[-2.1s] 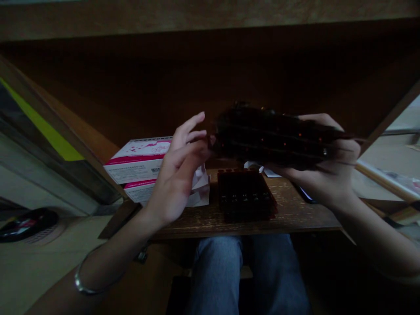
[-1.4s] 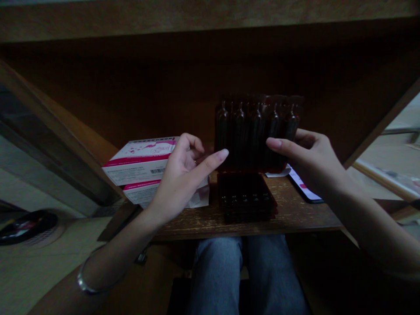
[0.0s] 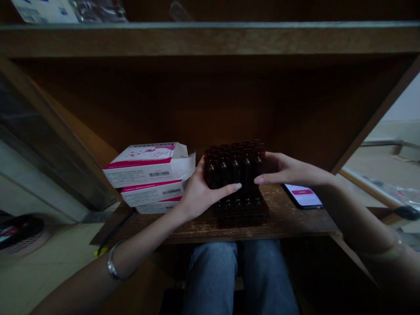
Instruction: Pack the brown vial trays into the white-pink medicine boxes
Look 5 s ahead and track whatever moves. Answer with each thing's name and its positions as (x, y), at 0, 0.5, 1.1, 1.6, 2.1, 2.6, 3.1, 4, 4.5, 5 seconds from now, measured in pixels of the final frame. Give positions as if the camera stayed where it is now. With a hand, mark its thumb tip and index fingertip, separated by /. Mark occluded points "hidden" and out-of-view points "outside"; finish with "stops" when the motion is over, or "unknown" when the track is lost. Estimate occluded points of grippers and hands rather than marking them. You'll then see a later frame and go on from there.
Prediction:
bunch of brown vial trays: (234, 168) (209, 151) (239, 159) (211, 164) (229, 171) (252, 166) (255, 160) (273, 155) (274, 167) (279, 172)
folded white paper leaflet: hidden (270, 171) (297, 121) (252, 166) (260, 179) (286, 178) (284, 168) (301, 177) (304, 181) (309, 188)
white-pink medicine box: (146, 164) (146, 164) (146, 164) (146, 164) (146, 164) (146, 164) (145, 168) (181, 153) (194, 158) (193, 158)
left hand: (240, 186)/(224, 160) (214, 158)/(199, 147) (237, 167)/(226, 155) (211, 173)/(202, 161) (230, 170)/(217, 157) (247, 188)/(231, 154) (170, 179)/(180, 149) (224, 170)/(230, 116) (225, 180)/(246, 133) (230, 181)/(255, 133)
right hand: (252, 182)/(238, 163) (276, 172)/(271, 167) (290, 131)/(271, 133) (275, 163)/(255, 137) (252, 178)/(243, 170) (256, 170)/(247, 169) (262, 158)/(255, 158) (256, 170)/(271, 155) (257, 176)/(270, 159) (260, 181)/(276, 161)

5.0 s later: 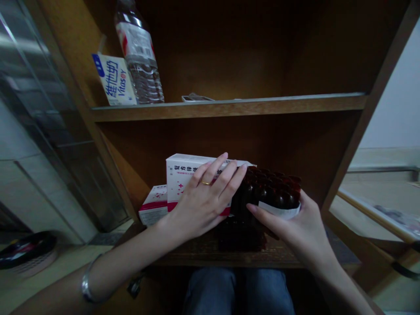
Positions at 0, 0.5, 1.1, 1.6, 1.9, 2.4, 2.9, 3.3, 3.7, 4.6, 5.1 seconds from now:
bunch of brown vial trays: (264, 198) (259, 202) (254, 194) (253, 193) (252, 198) (260, 190) (260, 185) (267, 170) hidden hidden hidden
folded white paper leaflet: (279, 211) (277, 209) (266, 195) (270, 195) (261, 197) (263, 197) (262, 196) (267, 188) hidden hidden hidden
white-pink medicine box: (199, 186) (194, 196) (204, 193) (201, 189) (206, 197) (214, 196) (213, 195) (226, 186) (229, 185) (234, 191) (231, 192)
left hand: (228, 203)/(244, 168) (237, 220)/(241, 174) (242, 212)/(252, 170) (237, 210)/(221, 157) (238, 217)/(231, 171) (247, 214)/(240, 169) (250, 211)/(239, 166) (262, 200)/(254, 158) (258, 198)/(255, 163) (264, 209)/(261, 174) (265, 214)/(264, 181)
right hand: (248, 204)/(263, 188) (248, 211)/(254, 192) (246, 193)/(253, 178) (249, 193)/(255, 177) (240, 196)/(251, 179) (251, 187)/(259, 169) (254, 190)/(267, 178) (269, 189)/(265, 176) (260, 197)/(259, 186) (266, 212)/(281, 178) (277, 214)/(279, 193)

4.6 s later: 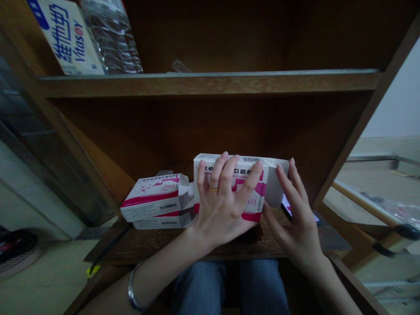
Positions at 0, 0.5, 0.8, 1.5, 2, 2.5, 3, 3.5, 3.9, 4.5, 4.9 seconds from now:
white-pink medicine box: (231, 186) (228, 188) (228, 193) (229, 190) (228, 151) (224, 171) (226, 177) stops
left hand: (261, 203)/(259, 165) (263, 207)/(264, 172) (259, 213)/(264, 180) (259, 202)/(266, 161) (229, 166)/(228, 137) unknown
right hand: (263, 205)/(284, 168) (277, 209)/(282, 185) (264, 199)/(272, 167) (249, 193)/(273, 154) (235, 143)/(231, 142) (224, 159)/(224, 161) unknown

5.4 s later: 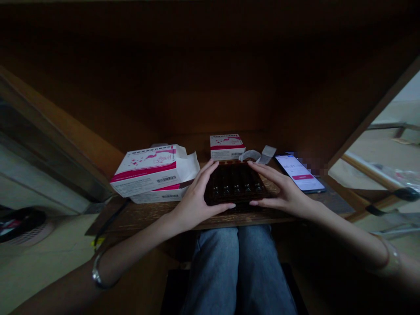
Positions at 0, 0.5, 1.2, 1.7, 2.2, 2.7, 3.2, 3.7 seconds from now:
bunch of brown vial trays: (236, 181) (236, 178) (244, 168) (245, 168) (240, 177) (248, 161) (241, 170) (243, 177)
left hand: (231, 205)/(220, 163) (232, 198)/(221, 160) (236, 187)/(227, 150) (236, 191)/(228, 153) (236, 186)/(229, 160) (243, 184)/(216, 132) (241, 183)/(228, 155) (242, 190)/(231, 164)
right hand: (253, 204)/(248, 163) (254, 196)/(250, 161) (258, 183)/(255, 152) (257, 182)/(259, 158) (261, 180)/(254, 157) (262, 166)/(261, 153) (252, 178)/(253, 155) (254, 187)/(256, 159)

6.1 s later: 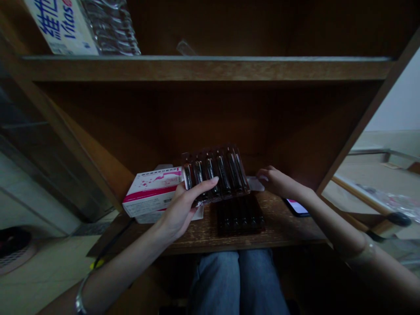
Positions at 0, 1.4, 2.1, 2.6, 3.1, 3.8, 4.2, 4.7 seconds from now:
bunch of brown vial trays: (215, 175) (250, 174) (244, 182) (228, 171) (232, 181) (242, 183) (230, 176) (227, 184)
left hand: (216, 179)/(214, 170) (243, 200)/(227, 159) (230, 198)/(227, 168) (226, 171)/(219, 172) (222, 171)/(229, 175) (240, 211)/(229, 165) (230, 184)/(222, 172) (212, 160)/(220, 170)
right hand: (259, 179)/(255, 177) (252, 169)/(252, 179) (257, 154)/(252, 199) (259, 155)/(242, 184) (246, 181)/(236, 165) (251, 160)/(239, 168) (259, 161)/(263, 217) (253, 177)/(250, 142)

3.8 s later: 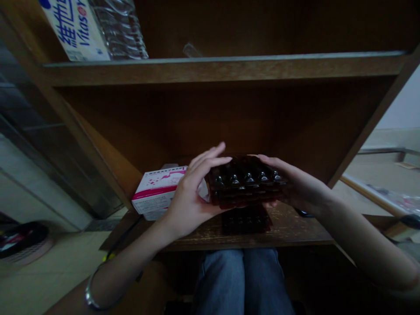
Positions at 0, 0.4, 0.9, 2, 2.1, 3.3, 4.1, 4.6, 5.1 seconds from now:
bunch of brown vial trays: (247, 181) (235, 175) (231, 182) (250, 157) (248, 160) (245, 187) (232, 180) stops
folded white paper leaflet: (266, 195) (266, 195) (266, 195) (266, 195) (266, 195) (266, 195) (267, 179) (268, 171) (277, 175)
left hand: (245, 209)/(233, 164) (235, 182)/(226, 170) (217, 159)/(225, 168) (240, 194)/(227, 160) (240, 191)/(225, 162) (250, 204)/(238, 178) (240, 187)/(232, 177) (236, 184)/(230, 174) (236, 183)/(230, 175)
right hand: (255, 159)/(244, 167) (264, 160)/(268, 215) (258, 176)/(255, 141) (249, 177)/(256, 168) (249, 175)/(254, 169) (253, 201)/(245, 176) unknown

